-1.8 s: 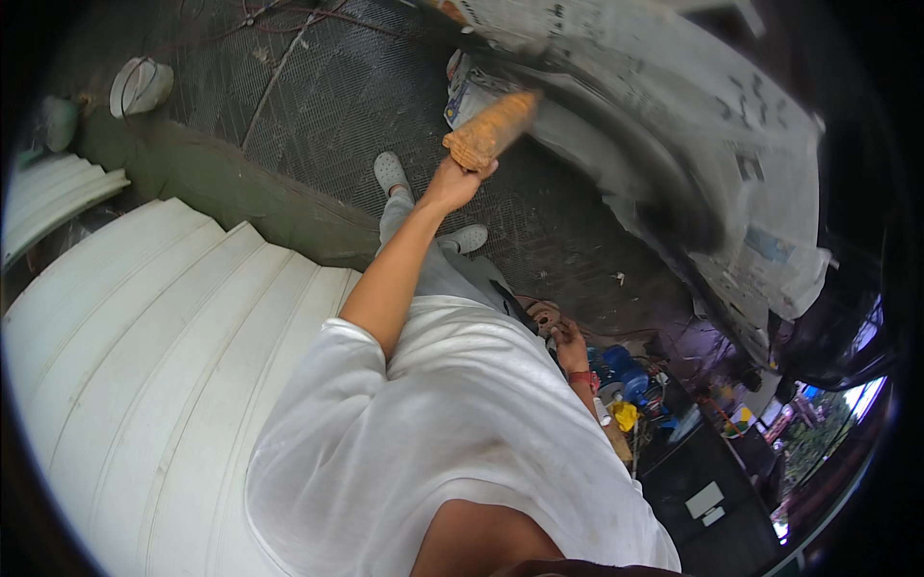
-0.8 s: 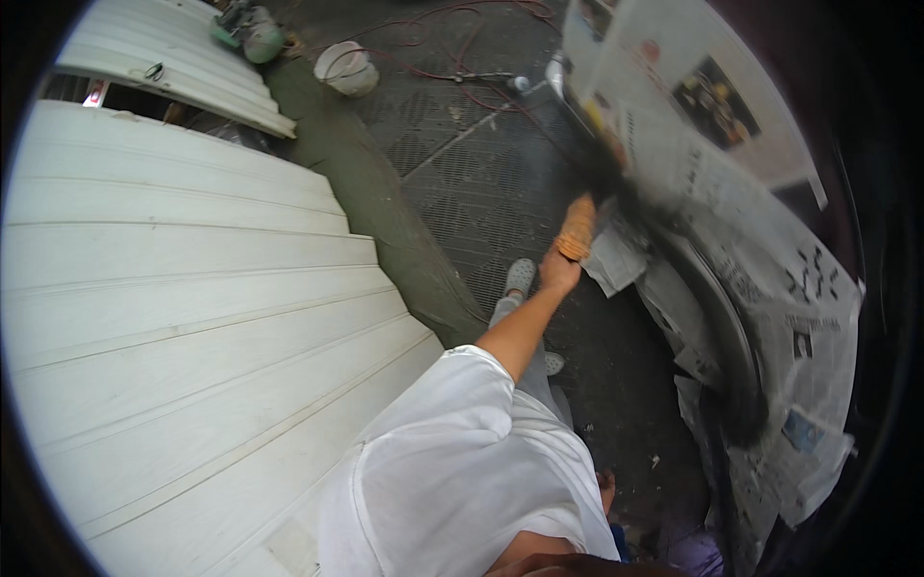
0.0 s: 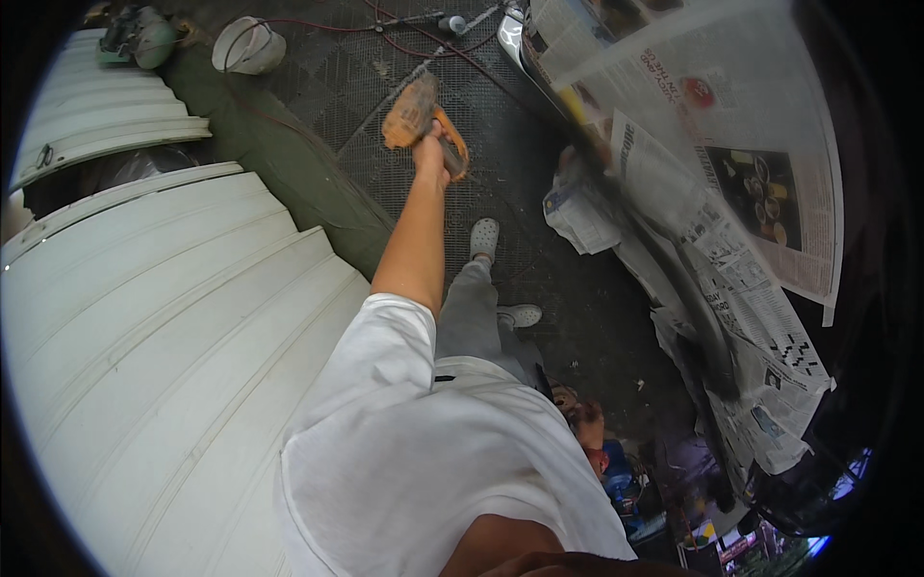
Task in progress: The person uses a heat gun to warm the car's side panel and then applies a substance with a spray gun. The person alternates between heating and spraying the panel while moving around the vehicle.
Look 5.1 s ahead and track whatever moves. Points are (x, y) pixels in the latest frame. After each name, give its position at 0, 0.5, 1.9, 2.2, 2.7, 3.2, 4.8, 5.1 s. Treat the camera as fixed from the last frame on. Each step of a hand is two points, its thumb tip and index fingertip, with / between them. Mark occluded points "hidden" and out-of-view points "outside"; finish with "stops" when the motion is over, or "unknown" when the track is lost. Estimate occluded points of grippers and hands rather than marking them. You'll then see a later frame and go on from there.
orange heat gun: (414, 115) (443, 63) (421, 73) (482, 109) (589, 249) (590, 277) (650, 358) (650, 367)
left hand: (440, 122)/(444, 126) (458, 75)/(465, 77) (447, 90)/(443, 91) (494, 141)/(472, 127) (580, 280)/(570, 255) (596, 305)/(589, 295) outside outside/(661, 527)
right hand: (578, 406)/(581, 402) (578, 419)/(583, 413) (563, 424)/(573, 416) (562, 421)/(573, 412) (559, 438)/(566, 433) (587, 421)/(595, 412) (622, 386)/(640, 374) (615, 373)/(641, 371)

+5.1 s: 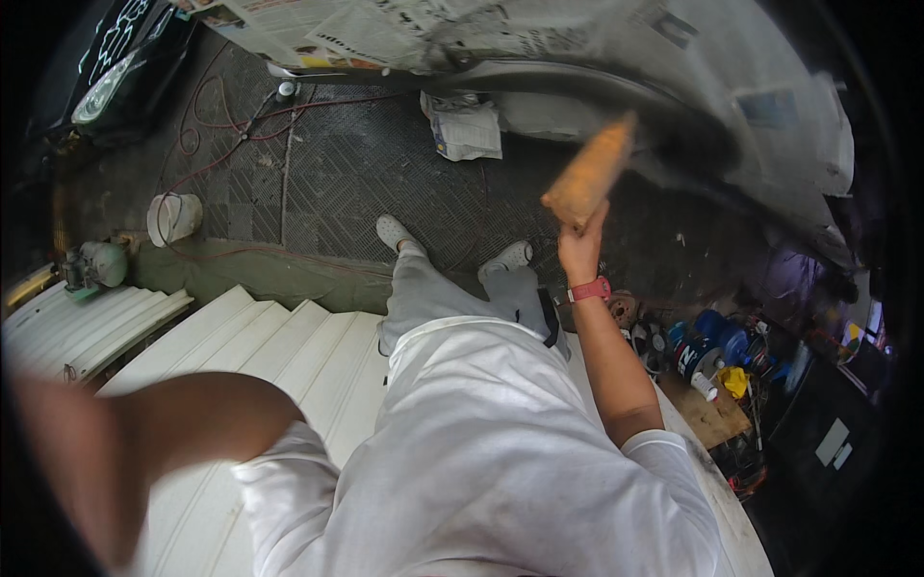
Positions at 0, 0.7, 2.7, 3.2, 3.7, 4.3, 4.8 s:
orange heat gun: (589, 176) (373, 138) (298, 131) (297, 129) (399, 144) (412, 148) (324, 132)
left hand: (96, 306)/(84, 180) (352, 323)/(359, 325) (349, 305)/(357, 306) (348, 309)/(356, 310) (350, 299)/(357, 299) (347, 301)/(353, 302) (333, 293)/(339, 294)
right hand: (560, 213)/(586, 188) (364, 166)/(382, 147) (292, 168)/(303, 145) (300, 151)/(314, 134) (374, 159)/(395, 155) (381, 162)/(410, 160) (310, 164)/(327, 148)

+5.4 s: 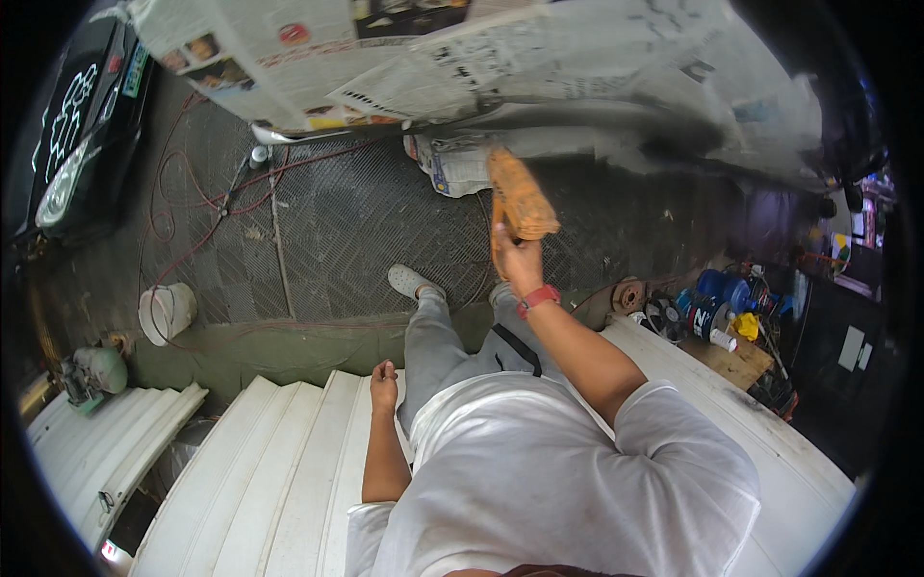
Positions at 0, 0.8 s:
orange heat gun: (520, 196) (479, 187)
left hand: (388, 362)/(389, 361) (388, 311)/(382, 310)

